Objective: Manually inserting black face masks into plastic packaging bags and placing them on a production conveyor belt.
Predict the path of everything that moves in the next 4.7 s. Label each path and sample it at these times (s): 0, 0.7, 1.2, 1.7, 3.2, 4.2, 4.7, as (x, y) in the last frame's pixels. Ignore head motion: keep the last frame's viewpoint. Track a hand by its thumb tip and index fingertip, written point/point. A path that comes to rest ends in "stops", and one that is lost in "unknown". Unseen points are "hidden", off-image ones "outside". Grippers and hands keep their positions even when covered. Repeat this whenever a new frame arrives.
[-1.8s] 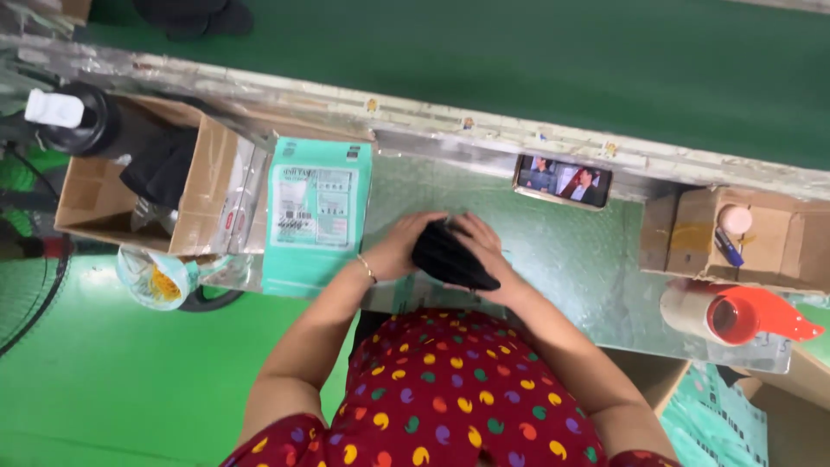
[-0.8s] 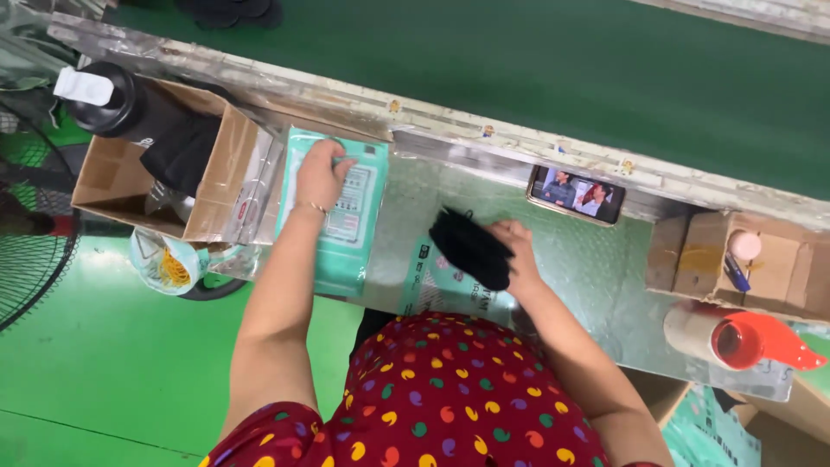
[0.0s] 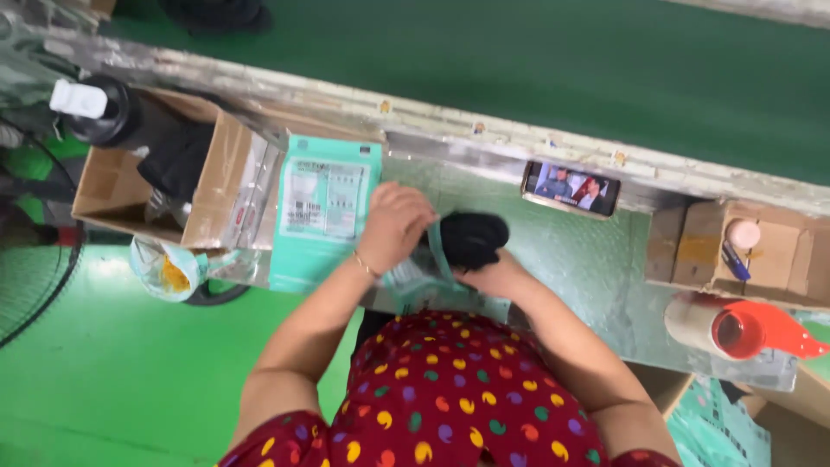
stack of black face masks: (467, 241) (424, 267) (436, 281) (430, 266) hidden hidden hidden
teal plastic packaging bag: (415, 263) (429, 265) (440, 277) (445, 263) hidden hidden hidden
stack of black face masks: (218, 14) (218, 14) (218, 14) (218, 14) (218, 14) (454, 186) (446, 202)
left hand: (429, 219)/(428, 217) (433, 216)/(426, 212) (449, 254)/(446, 245) (434, 237)/(428, 230) (392, 130)/(384, 94) (442, 224)/(407, 158) (444, 241)/(444, 181)
right hand: (452, 267)/(447, 247) (458, 273)/(454, 253) (464, 260)/(466, 253) (482, 260)/(489, 257) (459, 240)/(458, 233) (484, 226)/(502, 175) (461, 245)/(507, 175)

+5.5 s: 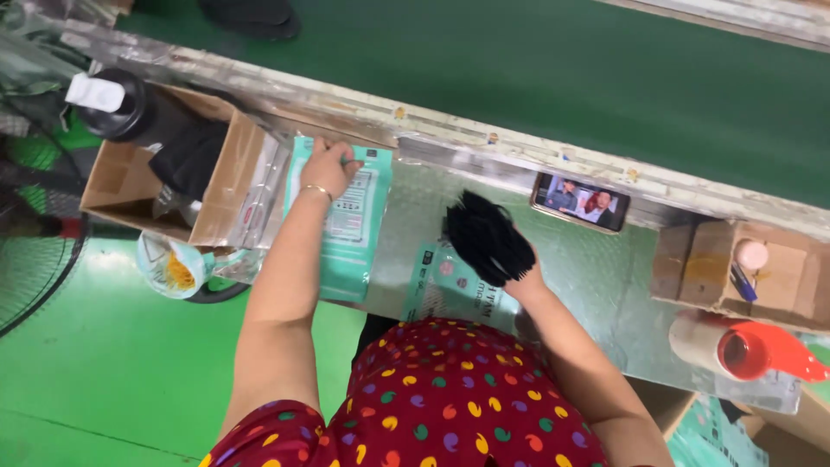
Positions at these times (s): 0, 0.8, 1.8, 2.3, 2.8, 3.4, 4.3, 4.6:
stack of black face masks: (489, 239) (495, 242) (482, 248) (452, 273) (453, 300) (464, 280) hidden hidden
teal plastic packaging bag: (340, 214) (381, 212) (413, 265) (433, 262) (441, 281) (454, 269) hidden hidden
stack of black face masks: (249, 17) (249, 17) (249, 17) (249, 17) (249, 17) (249, 17) (349, 14) (448, 89)
left hand: (357, 162)/(346, 156) (417, 228)/(424, 218) (429, 214)/(425, 215) (447, 216)/(438, 218) (452, 257)/(445, 247) (449, 254)/(447, 246) (382, 71)/(347, 6) (420, 124)/(434, 106)
right hand: (483, 250)/(484, 228) (467, 271)/(473, 236) (465, 262)/(457, 246) (454, 294)/(455, 244) (466, 273)/(476, 235) (468, 275)/(475, 265) (571, 230)/(567, 222) (522, 226)/(555, 195)

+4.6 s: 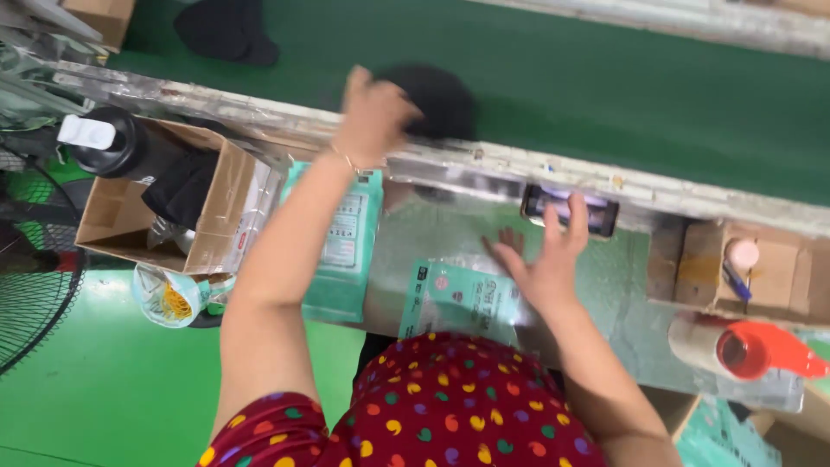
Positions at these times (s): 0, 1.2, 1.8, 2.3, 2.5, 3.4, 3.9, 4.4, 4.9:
stack of black face masks: (425, 101) (439, 269) (461, 267) (491, 240) (480, 241) (418, 281) (438, 296) (437, 292) hidden
teal plastic packaging bag: (340, 239) (340, 239) (318, 231) (399, 230) (402, 266) (430, 302) (453, 321) (462, 315) hidden
left hand: (401, 137)/(414, 118) (408, 239)/(414, 220) (336, 177)/(323, 172) (409, 260)/(426, 251) (434, 265)/(446, 249) (430, 227)/(419, 222) (447, 265)/(444, 257) (440, 257)/(431, 248) (313, 365)/(310, 364)
right hand: (509, 236)/(539, 204) (454, 268)/(452, 232) (469, 261)/(471, 232) (468, 253)/(468, 244) (453, 269)/(454, 247) (455, 280)/(455, 269) (462, 266)/(466, 260) (479, 271)/(487, 269) (582, 237)/(584, 235)

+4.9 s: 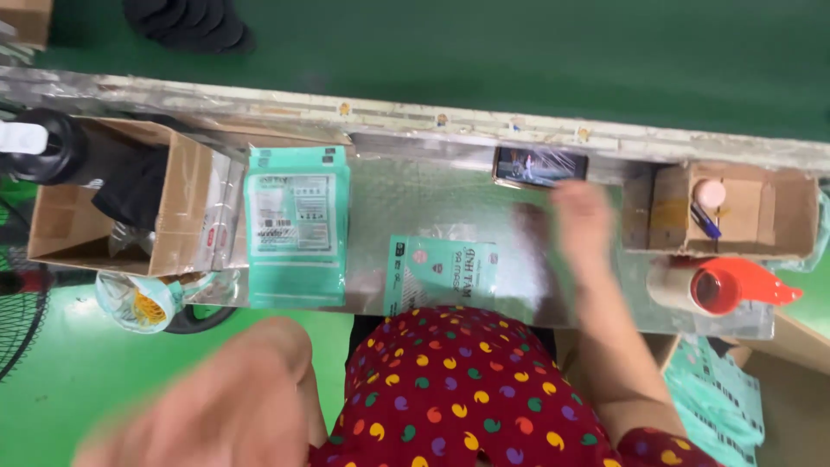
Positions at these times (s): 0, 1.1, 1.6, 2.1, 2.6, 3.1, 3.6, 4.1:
stack of black face masks: (188, 23) (188, 23) (188, 23) (188, 23) (188, 23) (188, 23) (299, 21) (432, 255)
left hand: (277, 344)/(274, 343) (286, 319)/(265, 316) (333, 267)/(311, 252) (390, 226)/(369, 197) (432, 234)/(431, 224) (331, 49)/outside (307, 56)/(317, 26) (406, 262)/(397, 198)
right hand: (560, 196)/(563, 194) (430, 246)/(429, 239) (430, 246)/(428, 239) (431, 245)/(430, 238) (435, 251)/(435, 242) (430, 255)/(428, 246) (438, 243)/(434, 224) (449, 269)/(440, 223)

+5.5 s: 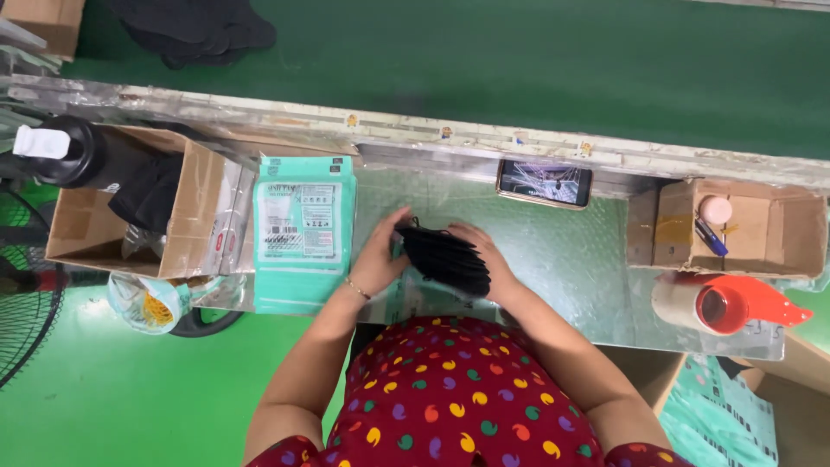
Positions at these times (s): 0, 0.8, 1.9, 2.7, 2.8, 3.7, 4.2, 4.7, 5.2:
stack of black face masks: (446, 259) (453, 267) (457, 259) (462, 236) (465, 243) (420, 257) (440, 285) (497, 204) hidden
teal plastic packaging bag: (302, 228) (313, 229) (300, 222) (376, 233) (399, 248) (418, 255) (445, 282) (507, 203) hidden
stack of black face masks: (205, 30) (205, 30) (205, 30) (205, 30) (205, 30) (205, 30) (205, 30) (205, 30) (313, 33)
left hand: (414, 263)/(409, 209) (323, 182)/(316, 172) (306, 178)/(294, 178) (419, 271)/(423, 258) (406, 238)/(395, 207) (409, 216)/(402, 217) (445, 265)/(437, 259) (385, 204)/(380, 191) (357, 90)/(305, 12)
right hand: (448, 264)/(442, 232) (451, 262)/(446, 236) (458, 255)/(456, 234) (441, 262)/(441, 241) (438, 268)/(437, 239) (448, 289)/(435, 259) (448, 266)/(449, 259) (570, 216)/(568, 217) (493, 247)/(491, 236)

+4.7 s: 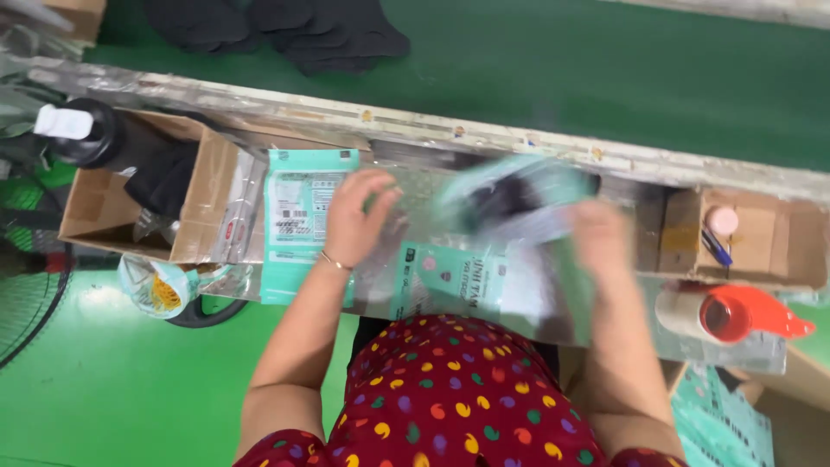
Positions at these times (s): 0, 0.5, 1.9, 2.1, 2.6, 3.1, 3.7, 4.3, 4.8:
stack of black face masks: (332, 32) (319, 17) (452, 240) (460, 246) (466, 246) (464, 244) (487, 220) (496, 237) (488, 268)
teal plastic packaging bag: (307, 221) (307, 221) (307, 221) (307, 221) (307, 221) (299, 211) (407, 226) (573, 289) (592, 309)
left hand: (394, 195)/(389, 183) (368, 81)/outside (443, 275)/(434, 198) (444, 274)/(442, 204) (329, 180)/(328, 173) (314, 168)/(302, 164) (417, 264)/(428, 256) (416, 207)/(415, 203) (428, 196)/(424, 193)
right hand: (578, 214)/(577, 215) (499, 242)/(498, 231) (451, 274)/(480, 203) (458, 266)/(485, 203) (467, 253)/(465, 224) (471, 254)/(472, 236) (467, 237)/(468, 227) (442, 264)/(450, 241) (445, 260)/(438, 238)

